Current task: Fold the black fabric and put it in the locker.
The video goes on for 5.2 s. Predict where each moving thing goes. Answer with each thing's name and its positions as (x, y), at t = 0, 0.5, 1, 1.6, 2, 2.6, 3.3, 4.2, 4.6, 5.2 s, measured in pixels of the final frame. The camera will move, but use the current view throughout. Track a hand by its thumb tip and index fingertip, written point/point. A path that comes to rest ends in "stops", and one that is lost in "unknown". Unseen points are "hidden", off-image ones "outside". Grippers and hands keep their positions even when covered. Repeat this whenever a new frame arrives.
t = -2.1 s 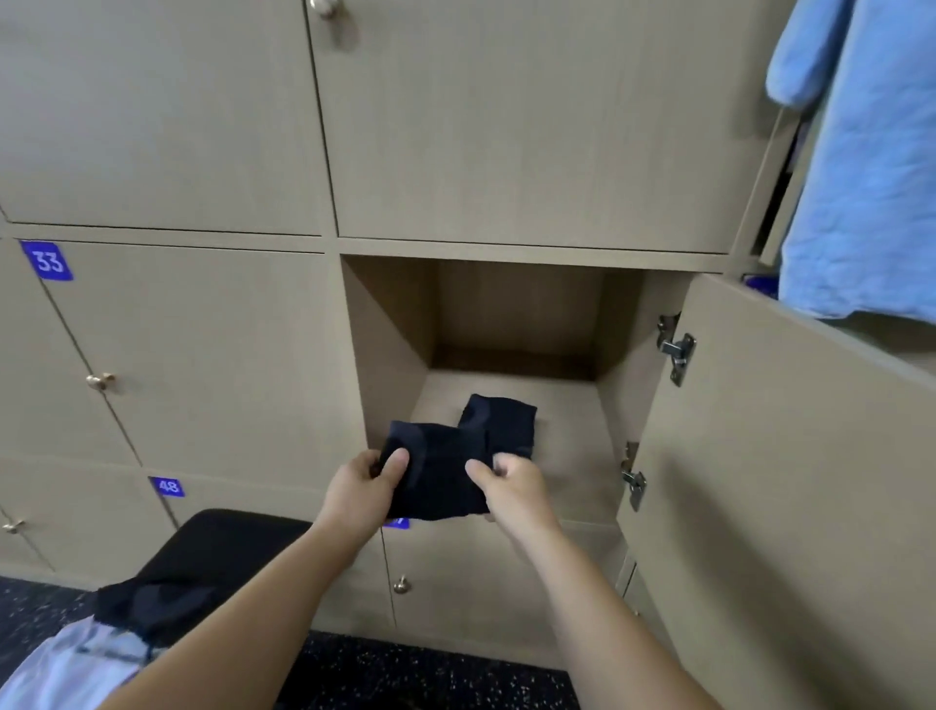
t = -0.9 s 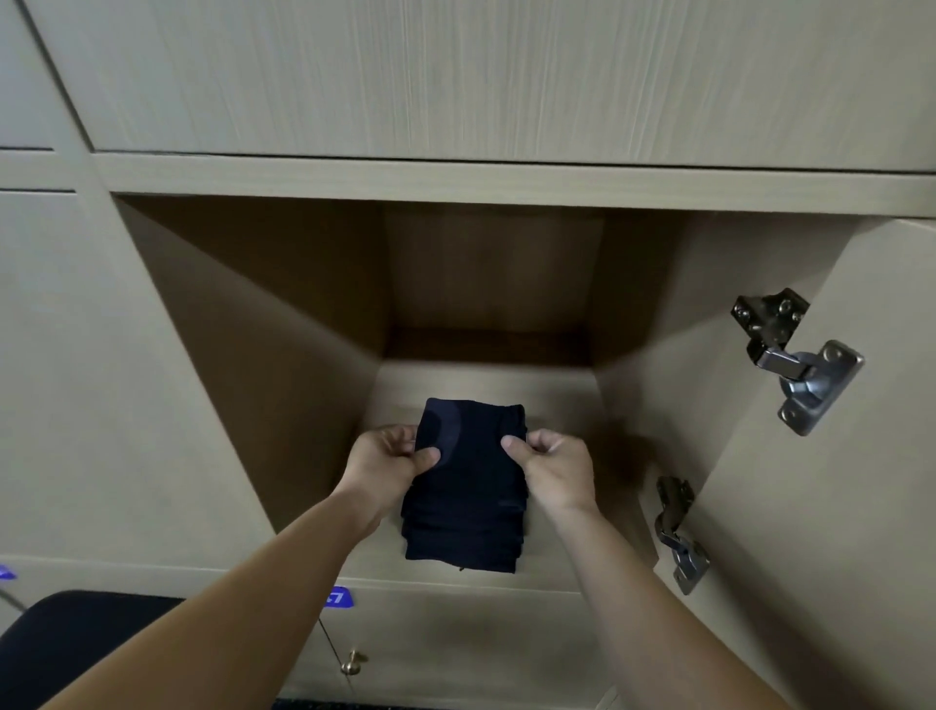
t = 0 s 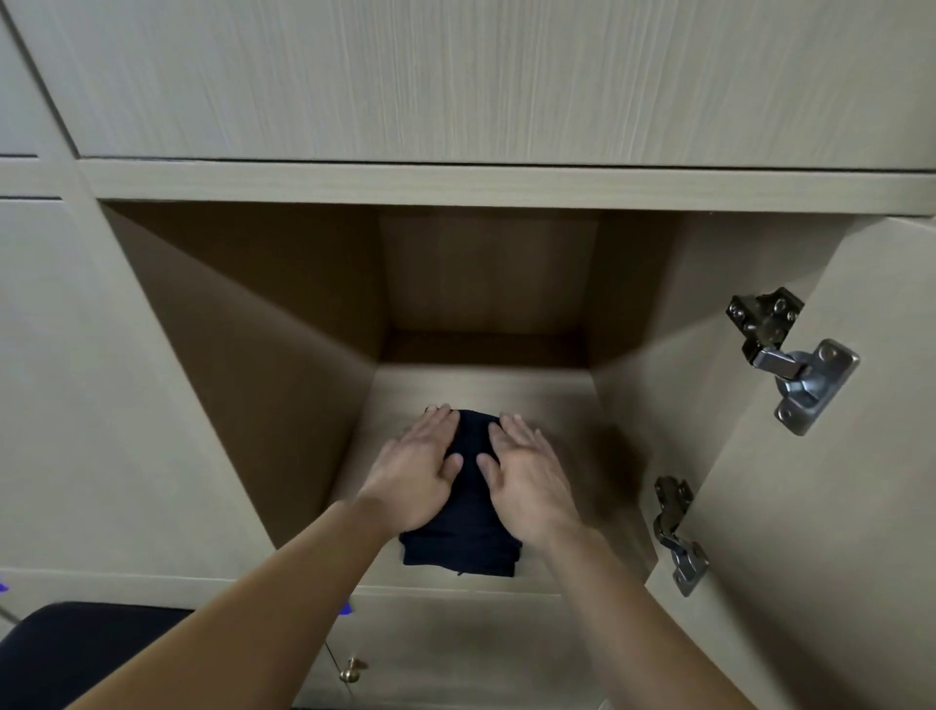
left hand: (460, 449)/(453, 400) (447, 479)/(439, 434) (365, 510)/(355, 442) outside outside outside outside unknown
right hand: (483, 446)/(492, 409) (477, 467)/(487, 431) (474, 459)/(483, 419) outside outside outside outside unknown

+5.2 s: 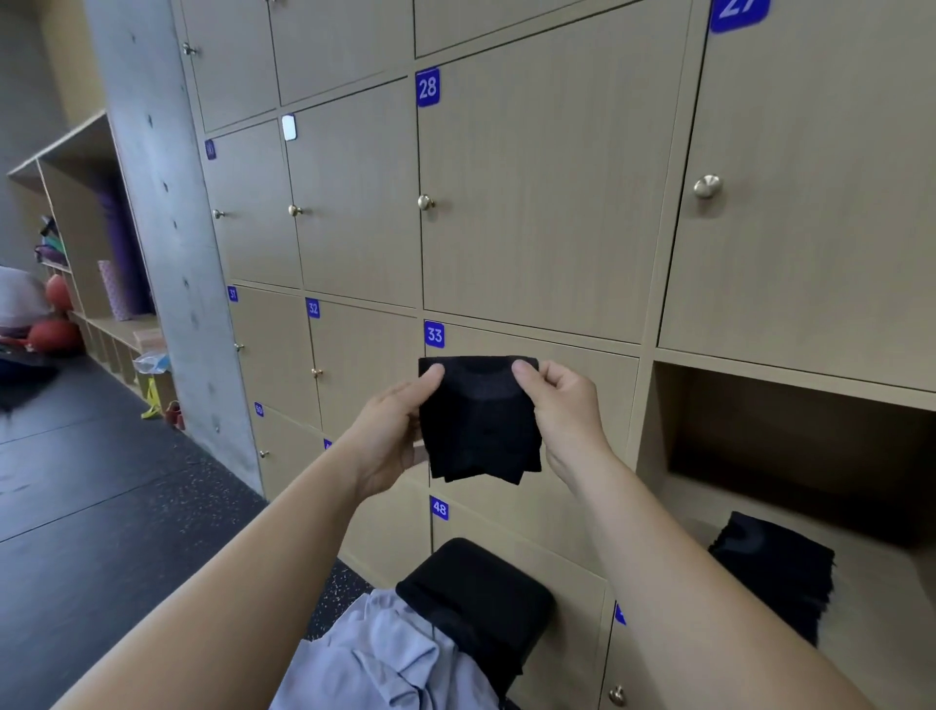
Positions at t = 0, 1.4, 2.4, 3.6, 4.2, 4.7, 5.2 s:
black fabric piece: (480, 417) (581, 464) (781, 539) (781, 547) (768, 550) stops
left hand: (446, 371)/(457, 392) (540, 439)/(531, 459) (735, 524)/(757, 510) (747, 523)/(750, 509) (758, 559)/(752, 527) (697, 554)/(689, 507) (469, 586)/(466, 551)
right hand: (515, 365)/(514, 390) (633, 435)/(626, 455) (835, 551)/(847, 545) (824, 543)/(825, 526) (789, 559)/(796, 541) (767, 542)/(769, 532) (579, 589)/(584, 575)

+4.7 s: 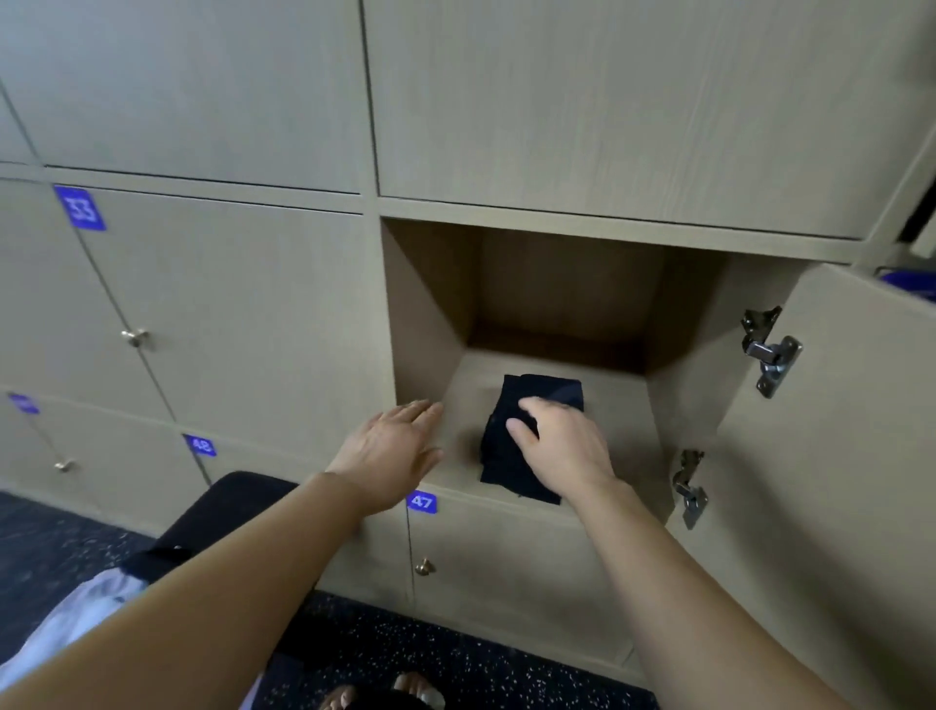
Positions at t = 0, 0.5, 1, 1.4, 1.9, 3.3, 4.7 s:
black fabric piece: (158, 564) (158, 564) (158, 564) (136, 576) (103, 550) outside outside
left hand: (446, 440)/(442, 390) (141, 569)/(148, 519) (62, 650)/(70, 631) (83, 627)/(94, 592) (42, 637)/(53, 608) outside outside
right hand: (513, 411)/(519, 398) (296, 526)/(317, 501) (202, 582)/(212, 556) (190, 585)/(208, 573) (166, 514)/(154, 523) outside outside

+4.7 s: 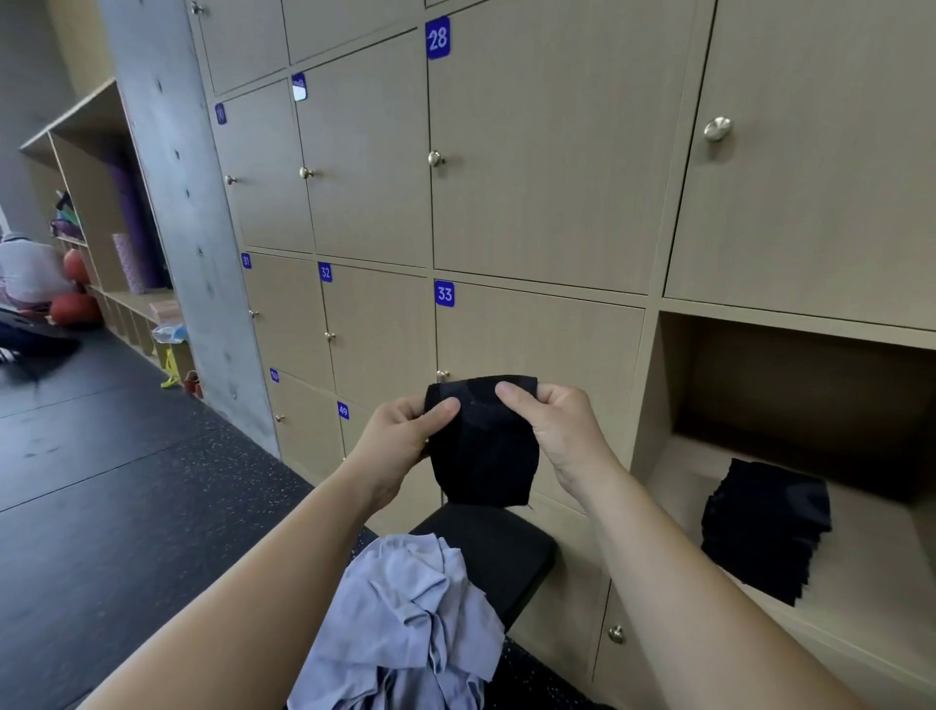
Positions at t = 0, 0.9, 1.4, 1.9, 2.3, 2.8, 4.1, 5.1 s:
black fabric piece: (483, 441) (528, 428) (610, 461) (714, 528) (768, 537) (778, 484) (762, 505) (762, 505)
left hand: (453, 406)/(468, 409) (518, 407)/(517, 410) (577, 426)/(594, 463) (690, 482)/(679, 512) (740, 502)/(724, 520) (755, 457)/(761, 460) (777, 491)/(772, 464) (766, 498)/(723, 452)
right hand: (499, 390)/(492, 398) (589, 401)/(590, 417) (645, 420)/(639, 453) (765, 515)/(797, 559) (813, 549)/(830, 571) (827, 476)/(823, 493) (787, 492)/(796, 475) (780, 479)/(793, 452)

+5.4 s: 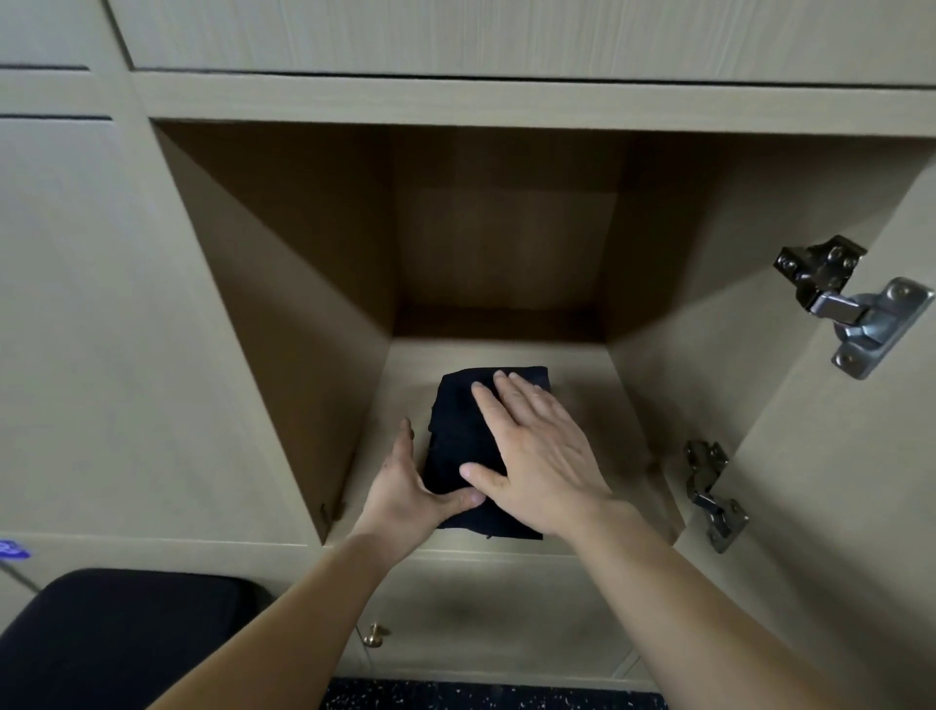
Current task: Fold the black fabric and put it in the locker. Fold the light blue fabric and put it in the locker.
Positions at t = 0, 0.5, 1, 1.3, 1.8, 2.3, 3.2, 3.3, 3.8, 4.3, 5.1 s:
black fabric piece: (480, 425) (483, 427) (516, 404) (550, 388) (590, 372) (597, 362) (625, 373) stops
stack of folded black fabric: (475, 457) (480, 448) (525, 423) (556, 404) (592, 387) (597, 380) (592, 442) stops
left hand: (488, 496)/(405, 414) (501, 523)/(441, 433) (537, 485)/(467, 415) (568, 463)/(498, 397) (602, 442)/(536, 380) (606, 455)/(544, 376) (364, 548)/(310, 445) (244, 664)/(183, 515) unknown
right hand: (457, 454)/(473, 364) (468, 477)/(470, 391) (517, 451)/(511, 373) (560, 426)/(550, 356) (602, 411)/(589, 344) (605, 403)/(598, 334) (447, 493)/(462, 428) (363, 567)/(382, 472) outside outside outside

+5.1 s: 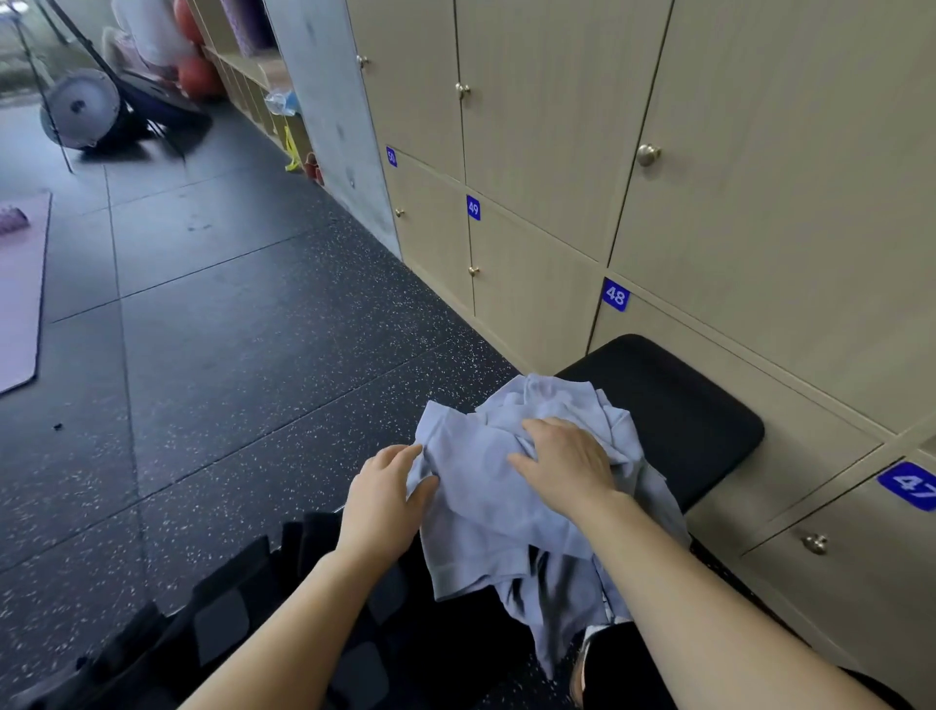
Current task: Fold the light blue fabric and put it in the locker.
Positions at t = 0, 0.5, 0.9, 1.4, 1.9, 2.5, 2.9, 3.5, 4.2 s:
light blue fabric piece: (483, 466) (498, 461) (564, 447) (664, 450) (804, 302) (733, 313) (742, 332) outside outside
left hand: (433, 475)/(420, 445) (450, 484)/(437, 449) (489, 423)/(515, 473) (598, 292)/(556, 378) (722, 160)/(725, 197) (616, 146)/(604, 271) (614, 205)/(594, 284) (916, 333)/(821, 414) outside
right hand: (515, 445)/(535, 450) (508, 429)/(536, 445) (594, 389)/(594, 403) (736, 336)/(749, 362) (918, 129)/(908, 163) (834, 305)/(880, 335) (773, 390)/(776, 363) outside outside

